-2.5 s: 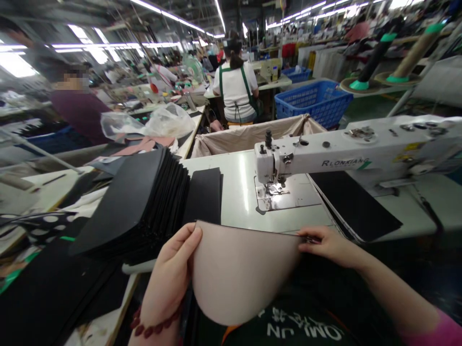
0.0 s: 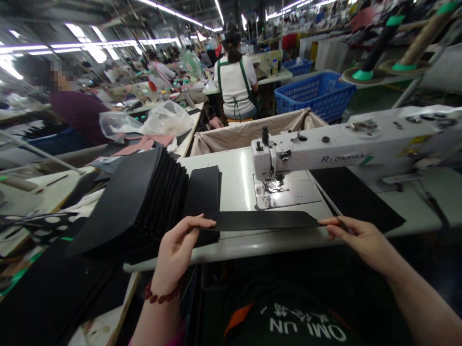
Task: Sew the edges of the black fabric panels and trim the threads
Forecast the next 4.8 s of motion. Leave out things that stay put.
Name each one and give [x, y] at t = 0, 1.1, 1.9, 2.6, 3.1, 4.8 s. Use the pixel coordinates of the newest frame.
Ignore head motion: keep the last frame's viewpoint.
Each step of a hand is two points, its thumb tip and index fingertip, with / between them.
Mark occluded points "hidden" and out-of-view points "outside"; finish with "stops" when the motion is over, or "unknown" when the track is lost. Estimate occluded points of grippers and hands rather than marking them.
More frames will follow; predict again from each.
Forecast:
black fabric panel with beige backing: [263, 220] [257, 231] [261, 226] [273, 222] [279, 227] hidden
metal thread snips: [344, 226] [334, 248] [335, 244] [357, 269] hidden [346, 225]
left hand: [205, 225]/[212, 224] [317, 237]/[319, 238] [296, 254]/[285, 257] [209, 257]/[223, 248] [200, 257]/[215, 251] unknown
right hand: [330, 230]/[321, 224] [336, 252]/[336, 256] [325, 245]/[327, 236] [354, 245]/[339, 243] unknown

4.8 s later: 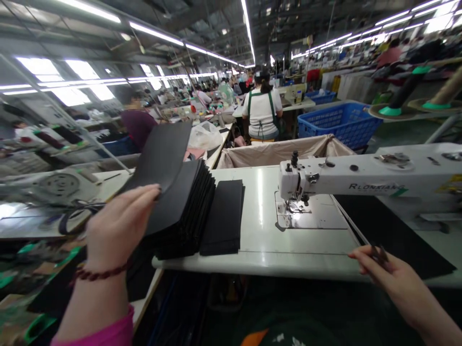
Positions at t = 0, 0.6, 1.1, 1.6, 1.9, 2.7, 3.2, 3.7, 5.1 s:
black fabric panel with beige backing: [393, 234] [393, 234] [393, 234] [393, 234] [393, 231] [298, 275] [275, 263] [273, 260] [279, 253]
metal thread snips: [380, 257] [326, 214] [319, 205] [392, 263] [423, 279] [337, 225] [302, 221] [299, 227] [295, 227]
right hand: [359, 260]/[353, 255] [317, 211]/[309, 216] [308, 202]/[304, 207] [377, 260]/[376, 241] [411, 276]/[403, 263] [340, 230]/[331, 225] [309, 222]/[301, 214] [305, 231]/[297, 218] [301, 229]/[292, 214]

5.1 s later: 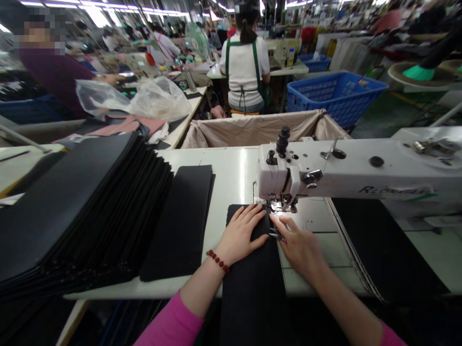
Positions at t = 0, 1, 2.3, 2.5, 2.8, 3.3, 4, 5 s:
black fabric panel with beige backing: [253, 274] [252, 258] [245, 199] [245, 193] [244, 186] [243, 177] stops

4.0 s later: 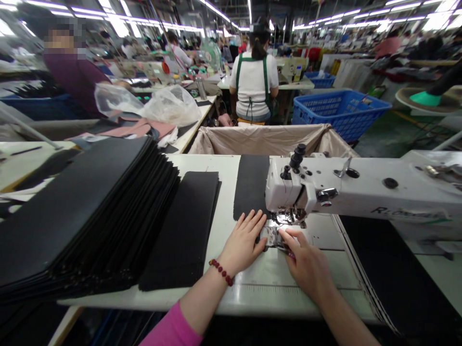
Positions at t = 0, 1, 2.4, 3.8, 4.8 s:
black fabric panel with beige backing: [252, 185] [250, 183] [269, 284] [247, 251] [266, 263]
metal thread snips: [284, 249] [285, 244] [452, 338] [344, 314] [380, 336]
left hand: [266, 239]/[268, 217] [267, 238]/[265, 213] [224, 274]/[226, 251] [337, 303]/[334, 302] [206, 324]/[223, 314]
right hand: [292, 252]/[280, 230] [294, 251]/[283, 232] [424, 339]/[396, 324] [345, 319]/[351, 328] [362, 328]/[350, 314]

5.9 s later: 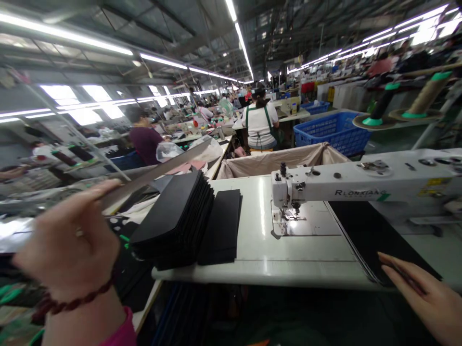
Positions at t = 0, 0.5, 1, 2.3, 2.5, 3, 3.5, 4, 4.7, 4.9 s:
black fabric panel with beige backing: [214, 239] [167, 205] [162, 205] stops
black fabric panel with beige backing: [381, 237] [377, 238] [297, 271] [272, 262] [273, 260] [272, 257] [272, 251] [272, 235] [267, 214] [267, 209]
metal thread snips: [408, 278] [397, 288] [298, 297] [289, 231] stops
right hand: [386, 272]/[379, 255] [390, 294]/[375, 271] [283, 295]/[277, 294] [293, 233]/[284, 220] stops

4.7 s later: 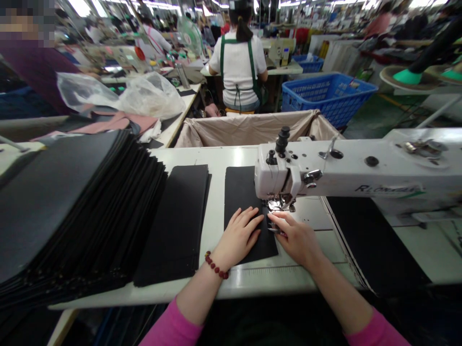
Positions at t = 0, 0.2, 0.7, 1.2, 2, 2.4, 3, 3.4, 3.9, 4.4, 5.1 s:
black fabric panel with beige backing: [245, 207] [245, 200] [242, 189] [242, 178] [241, 177] [241, 177] [241, 176] [243, 202] [235, 276] [242, 266] [248, 276]
metal thread snips: [274, 230] [275, 229] [275, 230] [276, 231] [278, 232] [278, 232] [279, 229] [278, 229] [268, 252] [312, 334] [345, 313]
left hand: [258, 231]/[266, 218] [257, 230]/[265, 218] [257, 229]/[264, 217] [258, 228]/[263, 209] [259, 227]/[262, 207] [259, 227]/[260, 205] [259, 227]/[255, 204] [271, 256]/[262, 222] outside [249, 301]/[272, 270] [319, 299]/[321, 302]
right hand: [279, 231]/[269, 215] [279, 231]/[269, 215] [279, 231]/[269, 215] [280, 231]/[270, 216] [281, 232]/[270, 216] [281, 231]/[270, 216] [281, 231]/[270, 217] [281, 230]/[273, 218] [277, 255]/[263, 240] [311, 328]/[293, 306] [344, 317]/[343, 318]

